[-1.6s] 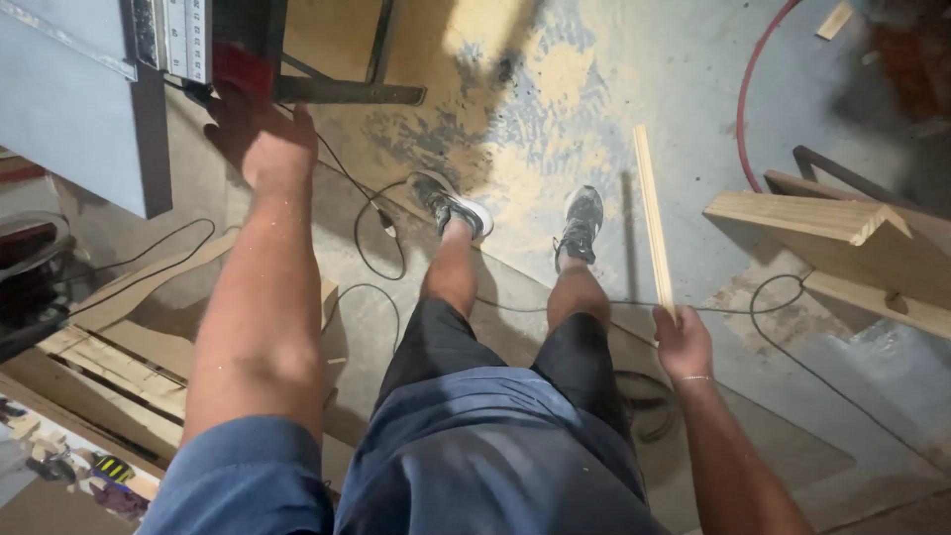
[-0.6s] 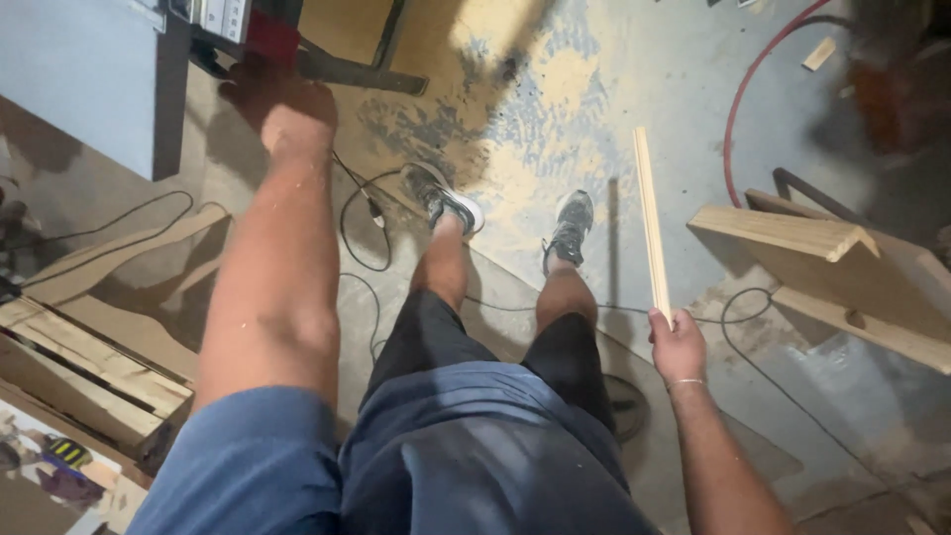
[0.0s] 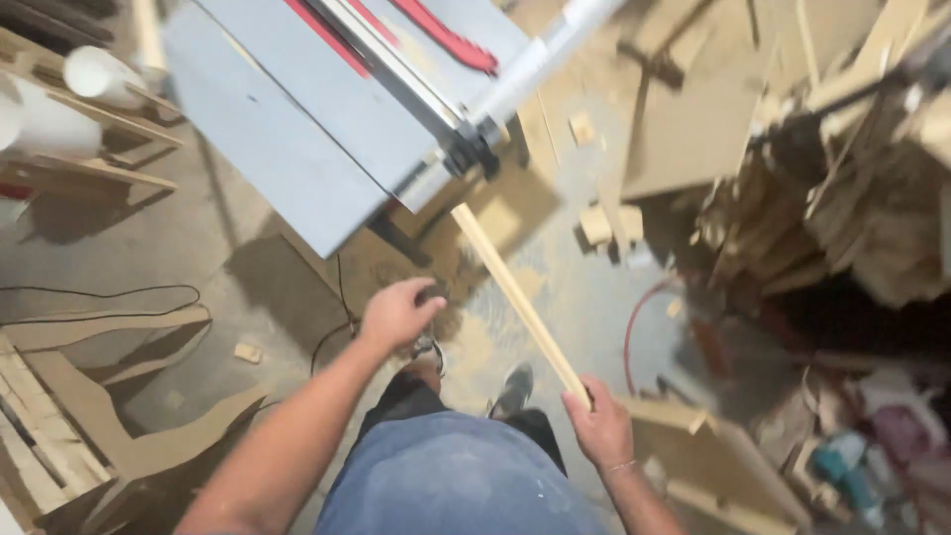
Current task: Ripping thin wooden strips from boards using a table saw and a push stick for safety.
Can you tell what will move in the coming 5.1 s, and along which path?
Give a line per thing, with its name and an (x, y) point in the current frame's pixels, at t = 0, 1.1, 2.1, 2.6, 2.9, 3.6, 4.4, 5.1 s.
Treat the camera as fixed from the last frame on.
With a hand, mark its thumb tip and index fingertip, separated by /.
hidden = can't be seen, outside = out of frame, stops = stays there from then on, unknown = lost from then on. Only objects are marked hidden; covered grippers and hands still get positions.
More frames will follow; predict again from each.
short wooden strip: (520, 305) (448, 137) (435, 119) (432, 115) (419, 102) (397, 83) (382, 71) (371, 57)
left hand: (443, 300)/(432, 283) (451, 150)/(412, 95) (445, 131)/(406, 86) (445, 133)/(404, 86) (440, 127)/(401, 83) (426, 113)/(398, 82) (422, 110)/(398, 81) (415, 105)/(391, 74)
right hand: (568, 397)/(577, 380) (514, 207)/(519, 215) (522, 198)/(486, 177) (514, 190)/(480, 176) (506, 194)/(476, 178) (485, 176)/(450, 161) (466, 162)/(438, 150) (465, 165)/(428, 138)

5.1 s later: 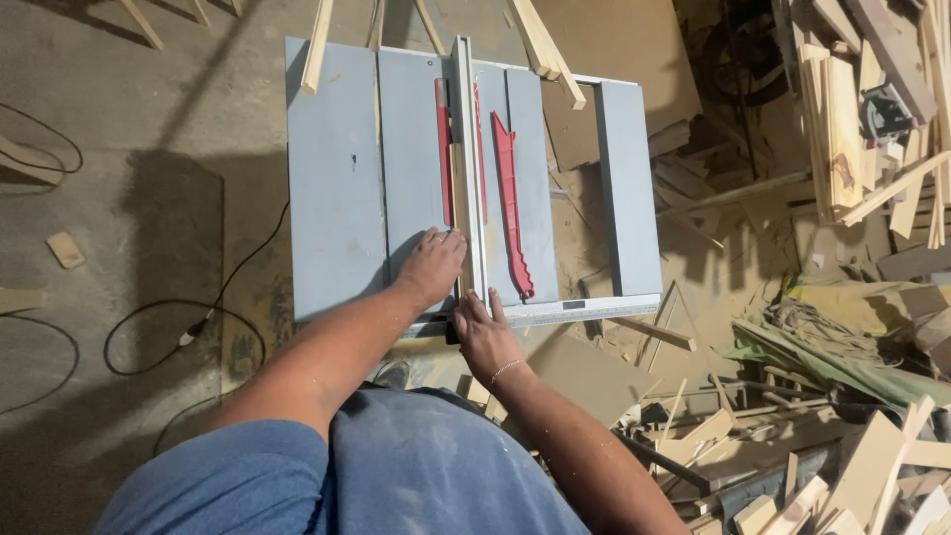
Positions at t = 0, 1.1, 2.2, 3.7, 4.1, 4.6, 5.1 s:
short wooden strip: (462, 223) (457, 189) (455, 165) (460, 161) (458, 151) (455, 144) (459, 140)
red push stick: (510, 204) (510, 204) (505, 192) (482, 338) (478, 325) (476, 295) (477, 286)
left hand: (460, 271)/(463, 240) (448, 289)/(463, 255) (456, 303)/(458, 239) (458, 275)/(466, 231) (456, 269)/(466, 229) (454, 262)/(462, 229) (457, 249)/(464, 224)
right hand: (463, 350)/(455, 313) (453, 303)/(454, 298) (470, 257)/(476, 256) (502, 423)/(496, 376) (490, 404)/(486, 354) (474, 326)/(476, 284) (475, 321)/(476, 274)

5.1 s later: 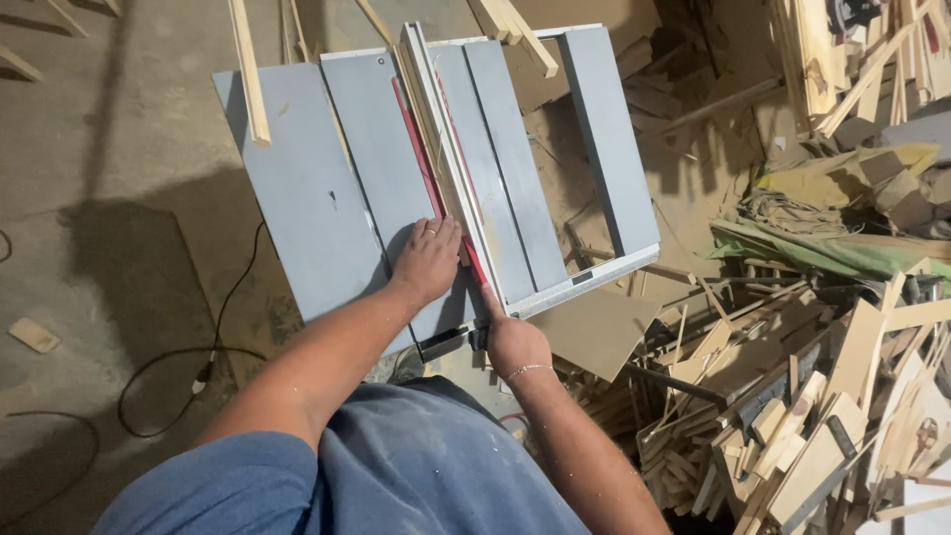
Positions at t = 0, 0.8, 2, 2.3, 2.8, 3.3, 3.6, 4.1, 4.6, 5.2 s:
short wooden strip: (434, 144) (438, 141) (429, 101) (427, 87) (425, 75) (421, 75) (420, 55) (420, 47) (418, 40) (416, 24)
red push stick: (484, 285) (482, 272) (478, 272) (474, 262) (473, 257) (471, 249) (468, 249) (469, 262) (466, 251) (467, 250)
left hand: (456, 256)/(457, 226) (394, 169)/(384, 152) (402, 45)/(387, 49) (401, 45)/(391, 51) (402, 45)/(388, 50) (383, 40)/(372, 37) (399, 20)/(378, 15) (396, 15)/(380, 14) (392, 8)/(390, 14) (396, 8)/(392, 12)
right hand: (499, 334)/(488, 285) (486, 321)/(486, 270) (483, 310)/(479, 265) (486, 301)/(475, 256) (485, 296)/(473, 251) (482, 286)/(472, 242) (489, 294)/(470, 243) (490, 311)/(470, 258) (492, 305)/(467, 244) (491, 306)/(467, 246)

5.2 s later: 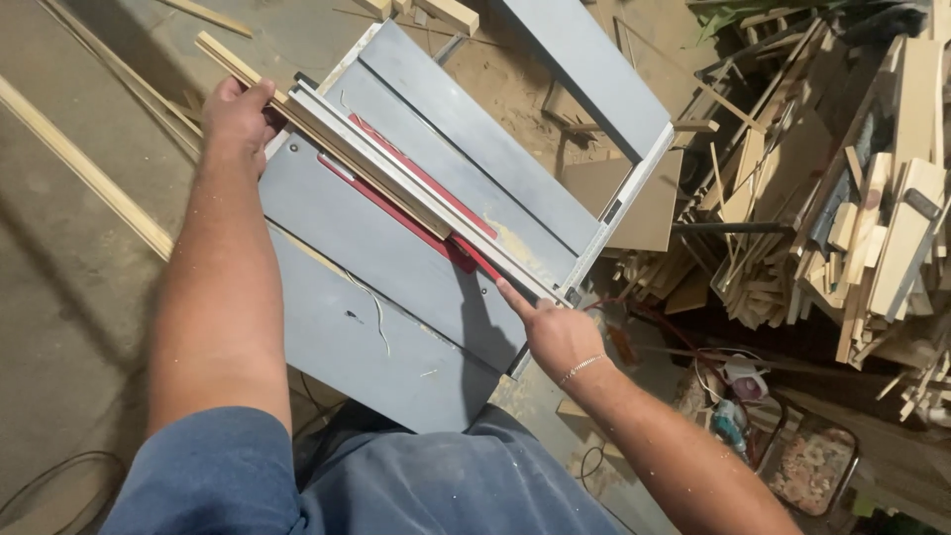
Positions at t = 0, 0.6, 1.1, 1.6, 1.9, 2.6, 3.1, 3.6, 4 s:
short wooden strip: (322, 134) (303, 123) (247, 86) (182, 60) (271, 124) (449, 246) (481, 221) (495, 228) (495, 228)
red push stick: (501, 281) (534, 314) (550, 326) (548, 272) (512, 204) (523, 215) stops
long wooden strip: (74, 160) (74, 160) (74, 160) (74, 160) (74, 160) (74, 160) (74, 160) (37, 351) outside
thin wooden offcut: hidden hidden hidden hidden hidden (362, 367) (271, 473) outside outside
left hand: (267, 83)/(267, 90) (248, 70)/(242, 85) (192, 28)/(184, 42) outside (182, 31)/(190, 30) (287, 350)/(286, 348) (213, 417)/(200, 421) (264, 293)/(284, 308) (519, 436)/(519, 437)
right hand: (558, 329)/(501, 282) (570, 364)/(539, 318) (574, 375)/(558, 329) (554, 307)/(560, 264) (517, 233)/(522, 193) (528, 313)/(514, 310) (546, 268)/(539, 246) (476, 420)/(462, 410) (465, 459)/(458, 456)

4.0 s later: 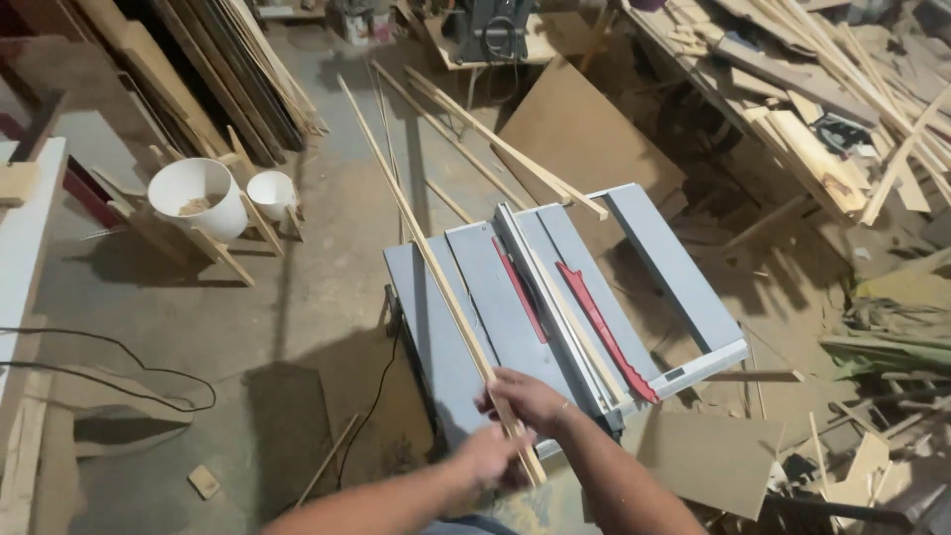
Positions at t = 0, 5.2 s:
long wooden strip: (441, 282) (633, 447)
left hand: (531, 429)/(529, 444) (593, 433)/(571, 392)

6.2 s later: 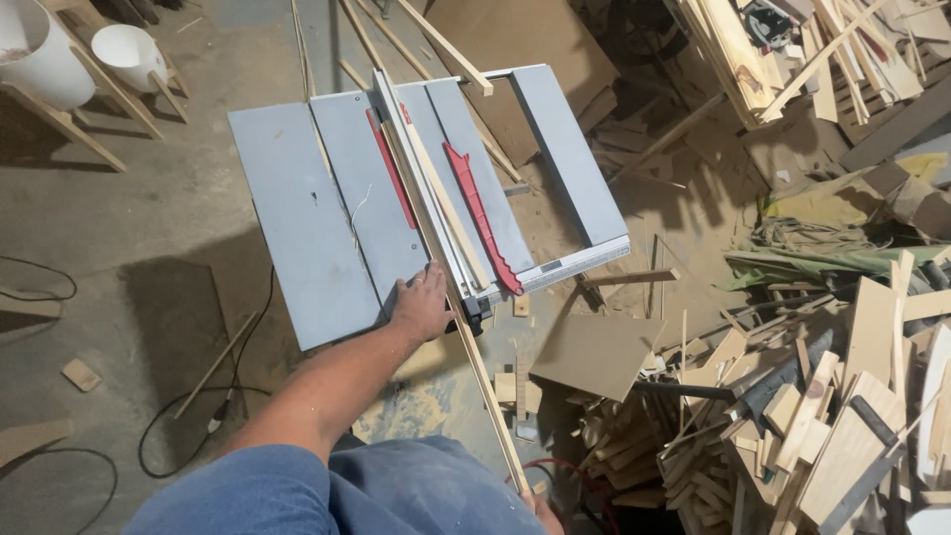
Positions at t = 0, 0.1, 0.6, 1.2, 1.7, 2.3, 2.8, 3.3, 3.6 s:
long wooden strip: (453, 302) (452, 299) (446, 282) (439, 265) (432, 249) (425, 230) (418, 215) (411, 197) (409, 189)
right hand: (525, 484)/(515, 502) (523, 480)/(518, 498) (516, 460)/(504, 486) (511, 440)/(503, 473) (502, 420)/(494, 442) (494, 399)/(492, 414) (487, 381)/(484, 396) (475, 363)/(479, 380) (473, 355)/(478, 370)

